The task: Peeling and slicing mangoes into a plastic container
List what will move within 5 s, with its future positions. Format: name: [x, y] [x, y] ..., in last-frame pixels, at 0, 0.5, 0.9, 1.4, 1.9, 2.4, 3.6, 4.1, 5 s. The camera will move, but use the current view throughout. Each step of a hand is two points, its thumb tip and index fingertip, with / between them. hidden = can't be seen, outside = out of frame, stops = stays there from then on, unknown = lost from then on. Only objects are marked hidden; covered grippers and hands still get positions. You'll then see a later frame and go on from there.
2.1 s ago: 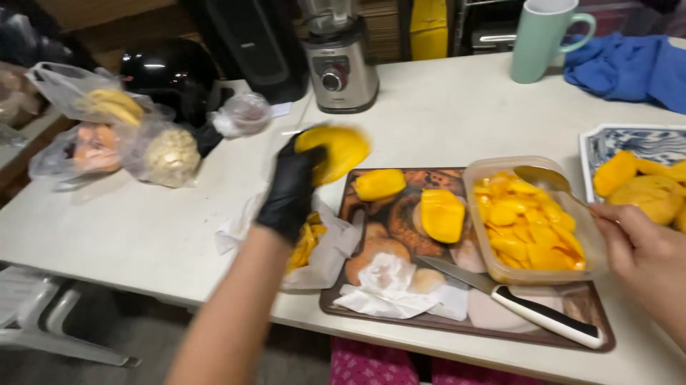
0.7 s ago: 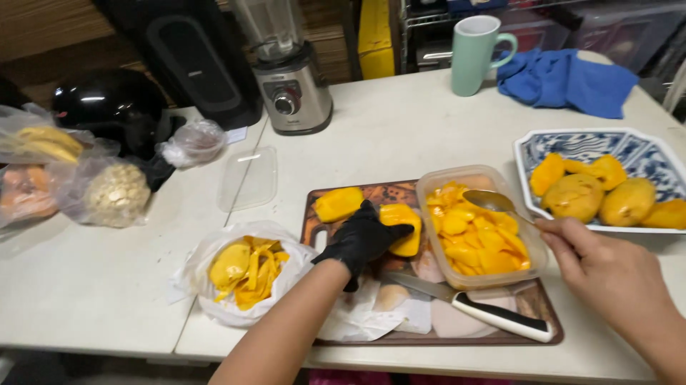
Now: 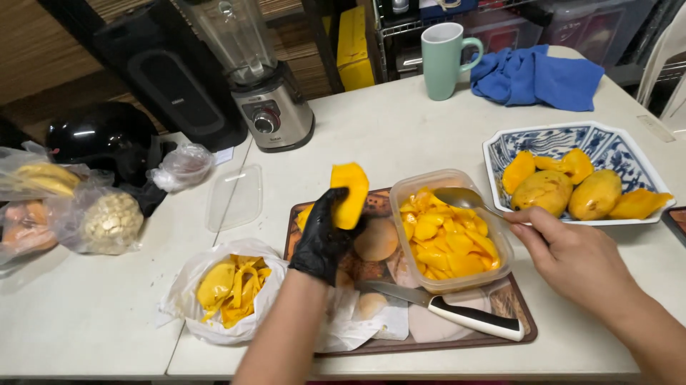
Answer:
mango cheek with skin: [348, 195] [416, 181] [417, 176] [415, 174] [403, 166] [414, 172] [392, 169] [410, 172] [412, 170]
metal spoon: [485, 209] [451, 200] [447, 205] [442, 207] [446, 210] [449, 179] [461, 196] [445, 178] [442, 215]
left hand: [349, 192]/[358, 194] [400, 157]/[416, 159] [397, 151]/[415, 155] [390, 152]/[417, 152] [372, 149]/[400, 145] [389, 153]/[412, 149] [363, 156]/[381, 147] [392, 145]/[417, 151] [386, 139]/[414, 137]
right hand: [517, 232]/[510, 222] [492, 224]/[477, 220] [480, 227]/[474, 227] [471, 219]/[463, 221] [485, 217]/[474, 214] [491, 205]/[473, 197] [495, 210]/[483, 205] [491, 205]/[467, 192] [474, 222]/[468, 224]

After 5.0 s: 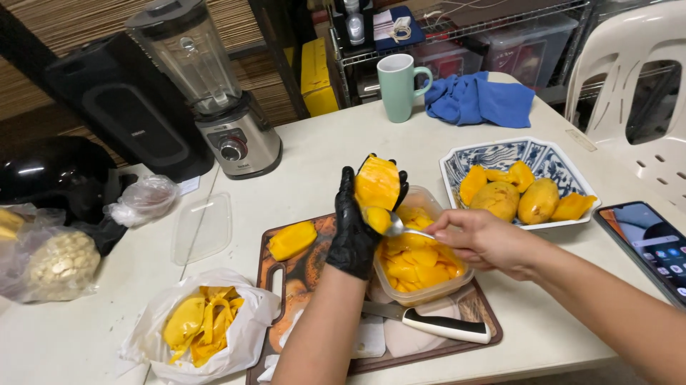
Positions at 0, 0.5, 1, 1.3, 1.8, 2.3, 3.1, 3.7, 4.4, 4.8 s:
mango cheek with skin: [377, 189] [377, 198] [381, 202] [380, 202] [378, 198] [360, 192] [387, 199] [378, 195] [370, 190] [384, 202]
metal spoon: [407, 230] [435, 208] [404, 205] [397, 208] [398, 219] [440, 218] [409, 203] [412, 226] [432, 199] [415, 193]
left hand: [350, 161]/[376, 158] [354, 181]/[368, 169] [356, 180]/[376, 171] [349, 186]/[371, 172] [346, 183]/[371, 167] [339, 176]/[360, 171] [373, 164]/[387, 180] [352, 170]/[372, 161] [380, 190]/[366, 175] [355, 172]/[383, 175]
right hand: [437, 234]/[432, 237] [470, 226]/[454, 217] [428, 220]/[421, 222] [415, 221]/[412, 223] [420, 223]/[416, 226] [458, 237]/[448, 225] [441, 220]/[429, 217] [439, 232]/[431, 235] [470, 221]/[455, 208] [441, 210]/[434, 209]

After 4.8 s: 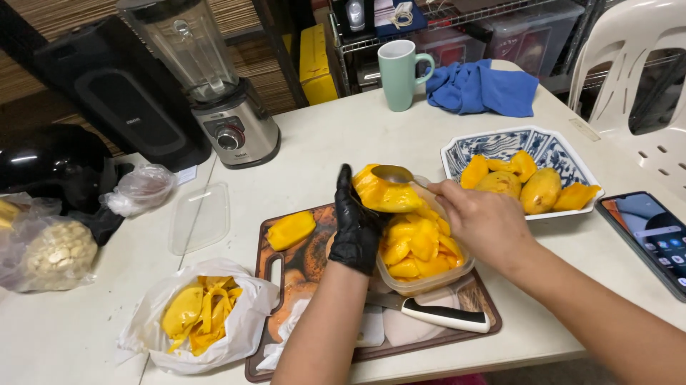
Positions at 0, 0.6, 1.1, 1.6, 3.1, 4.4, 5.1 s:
mango cheek with skin: [385, 191] [383, 192] [384, 192] [362, 180] [378, 178] [363, 180] [371, 182]
metal spoon: [416, 182] [395, 199] [395, 207] [429, 182] [394, 197] [410, 179] [386, 194]
left hand: [355, 161]/[384, 164] [333, 174]/[363, 161] [335, 167]/[367, 156] [340, 166]/[343, 163] [350, 167]/[373, 156] [325, 173]/[346, 162] [326, 165]/[352, 165]
right hand: [442, 199]/[436, 198] [421, 213]/[417, 213] [420, 212]/[417, 214] [456, 201]/[450, 197] [422, 215]/[419, 216] [443, 199]/[437, 200] [401, 204]/[400, 205]

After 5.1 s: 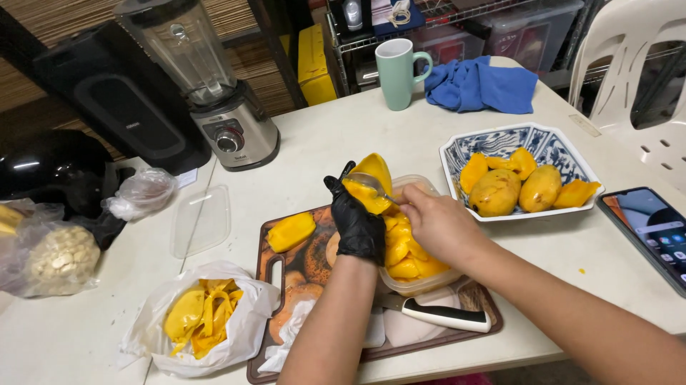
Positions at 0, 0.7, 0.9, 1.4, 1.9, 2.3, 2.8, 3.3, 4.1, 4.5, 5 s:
mango cheek with skin: [370, 183] [362, 187] [355, 193] [331, 190] [212, 241] [196, 298] [200, 316] [184, 318] stops
flat mango seed slice: [290, 232] [290, 232] [290, 232] [290, 232] [290, 232] [290, 232] [290, 232] [298, 229] [303, 242] [281, 232] [213, 292]
metal spoon: [385, 195] [383, 210] [384, 215] [416, 203] [436, 201] [439, 202] [441, 208] [430, 201] [423, 224] stops
left hand: [324, 167]/[351, 166] [316, 182]/[353, 164] [311, 185]/[345, 167] [297, 179]/[321, 176] [215, 242]/[215, 206] [187, 290]/[200, 270] [206, 316]/[210, 294] [297, 237]/[290, 212] [314, 254]/[300, 231] [286, 231]/[274, 211] [205, 283]/[196, 269]
right hand: [400, 205]/[399, 206] [404, 214]/[399, 214] [413, 214]/[411, 216] [459, 219]/[439, 206] [470, 216]/[463, 209] [468, 216]/[462, 210] [473, 220]/[467, 213] [441, 214]/[455, 209] [466, 246]/[460, 207] [345, 332]/[347, 324] [214, 313]/[210, 310]

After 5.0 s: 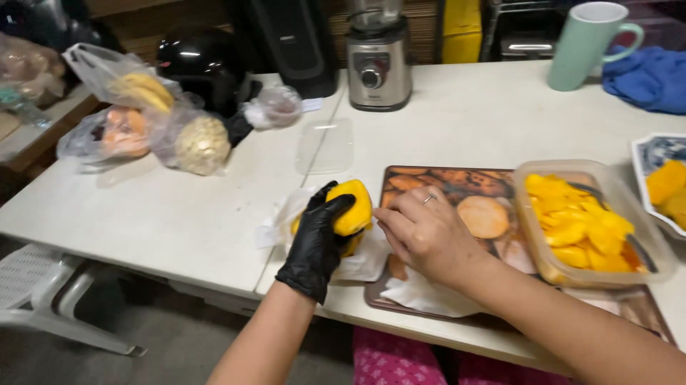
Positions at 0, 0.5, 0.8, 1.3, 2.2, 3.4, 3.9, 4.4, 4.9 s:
flat mango seed slice: [349, 207] [314, 214] [305, 217] [292, 250] [279, 216] [322, 214] [321, 217] [311, 236] [266, 243]
short strip of mango peel: hidden hidden [341, 220] [355, 162] [359, 224] hidden hidden hidden hidden
long strip of mango peel: hidden hidden hidden hidden hidden hidden [316, 197] [318, 187] [330, 154]
left hand: [357, 195]/[339, 182] [331, 199]/[317, 193] [319, 205]/[303, 193] [298, 242]/[298, 205] [249, 200]/[278, 184] [314, 187]/[314, 186] [334, 212]/[324, 182] [326, 260]/[317, 208] [270, 235]/[286, 208]
right hand: [383, 220]/[381, 217] [329, 220]/[334, 216] [323, 213]/[330, 212] [374, 153]/[367, 151] [371, 227]/[362, 229] [319, 203]/[333, 203] [317, 183]/[330, 183] [329, 159]/[339, 162] [345, 148]/[345, 152]

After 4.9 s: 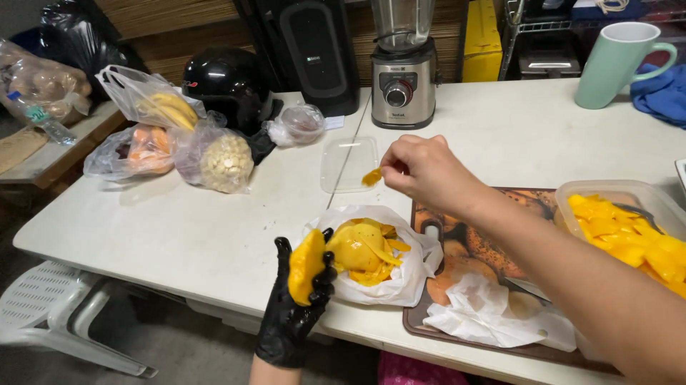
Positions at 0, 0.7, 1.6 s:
flat mango seed slice: [307, 266] [342, 221] [521, 197]
left hand: [311, 258]/[324, 229] [380, 222]/[370, 201] [518, 177]/[525, 179]
right hand: [389, 171]/[388, 174] [648, 202]/[612, 178] outside

